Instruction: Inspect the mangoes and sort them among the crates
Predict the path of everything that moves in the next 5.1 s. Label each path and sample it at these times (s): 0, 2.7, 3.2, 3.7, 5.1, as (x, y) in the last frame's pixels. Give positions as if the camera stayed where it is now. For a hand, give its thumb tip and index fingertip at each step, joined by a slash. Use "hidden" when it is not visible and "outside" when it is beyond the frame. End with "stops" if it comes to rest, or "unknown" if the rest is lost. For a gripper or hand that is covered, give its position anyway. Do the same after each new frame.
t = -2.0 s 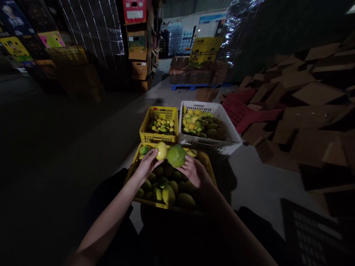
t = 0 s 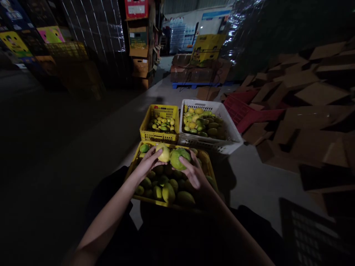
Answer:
large yellow-green mango: (169, 193) (169, 193) (162, 185) (217, 161) (175, 161)
left hand: (163, 148)/(165, 149) (157, 167)/(155, 167) (152, 175)/(147, 171) (151, 184)/(150, 179) (147, 149)/(151, 147)
right hand: (179, 156)/(180, 150) (170, 206)/(162, 187) (163, 195)/(158, 181) (227, 153)/(218, 151) (167, 165)/(169, 162)

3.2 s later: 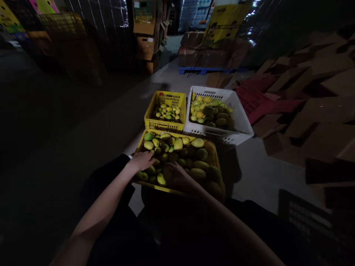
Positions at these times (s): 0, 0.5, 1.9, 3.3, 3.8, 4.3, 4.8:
blemished golden yellow mango: hidden hidden (154, 145) (172, 141) (169, 143) (173, 141) (177, 144)
large yellow-green mango: (169, 174) (230, 152) (190, 151) hidden (200, 147) stops
left hand: (157, 163)/(152, 159) (155, 171)/(154, 167) (153, 137)/(158, 136) (179, 148)/(173, 140) (167, 134)/(172, 141) (179, 150)/(170, 134) (179, 153)/(173, 137)
right hand: (167, 183)/(162, 169) (240, 145)/(230, 142) (175, 154)/(177, 152) unknown

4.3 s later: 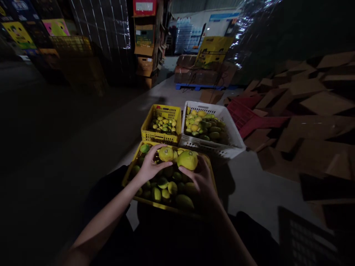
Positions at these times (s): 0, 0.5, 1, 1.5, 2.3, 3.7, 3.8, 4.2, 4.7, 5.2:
blemished golden yellow mango: (166, 154) (170, 157) (169, 156) (168, 153) (175, 160) (178, 163) (178, 163) (175, 160) (171, 158) (165, 159)
large yellow-green mango: (187, 160) (189, 160) (188, 159) (187, 158) (188, 160) (188, 162) (188, 162) (188, 163) (187, 165) (182, 168)
left hand: (172, 163)/(163, 147) (172, 166)/(166, 150) (174, 165)/(171, 149) (168, 155)/(168, 150) (171, 158)/(171, 151) (173, 163)/(174, 155) (173, 163)/(174, 155) (175, 166)/(175, 154) (171, 157)/(171, 156) (176, 167)/(171, 157)
right hand: (178, 166)/(188, 158) (178, 165)/(192, 154) (177, 165)/(192, 155) (191, 161)/(189, 155) (182, 163)/(184, 151) (184, 166)/(180, 156) (184, 166)/(179, 157) (177, 165)/(180, 160) (179, 164)/(180, 157) (173, 171)/(176, 161)

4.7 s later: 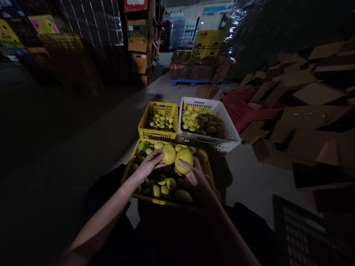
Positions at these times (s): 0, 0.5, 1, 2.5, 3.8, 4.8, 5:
blemished golden yellow mango: (168, 154) (162, 156) (165, 155) (165, 161) (165, 153) (161, 155) (162, 156)
large yellow-green mango: (184, 160) (180, 164) hidden (181, 164) (183, 154) (175, 165) (177, 163)
left hand: (168, 153)/(168, 152) (173, 162)/(168, 153) (172, 162)/(167, 153) (168, 152)/(168, 159) (171, 161)/(162, 147) (166, 153)/(165, 150) (168, 158)/(165, 156)
right hand: (176, 160)/(177, 153) (170, 167)/(174, 157) unknown

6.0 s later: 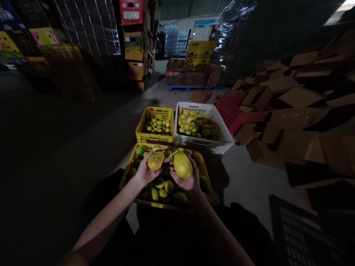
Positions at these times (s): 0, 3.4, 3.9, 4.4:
left hand: (154, 149)/(163, 149) (147, 155)/(149, 155) (147, 157)/(150, 156) (146, 157)/(149, 158)

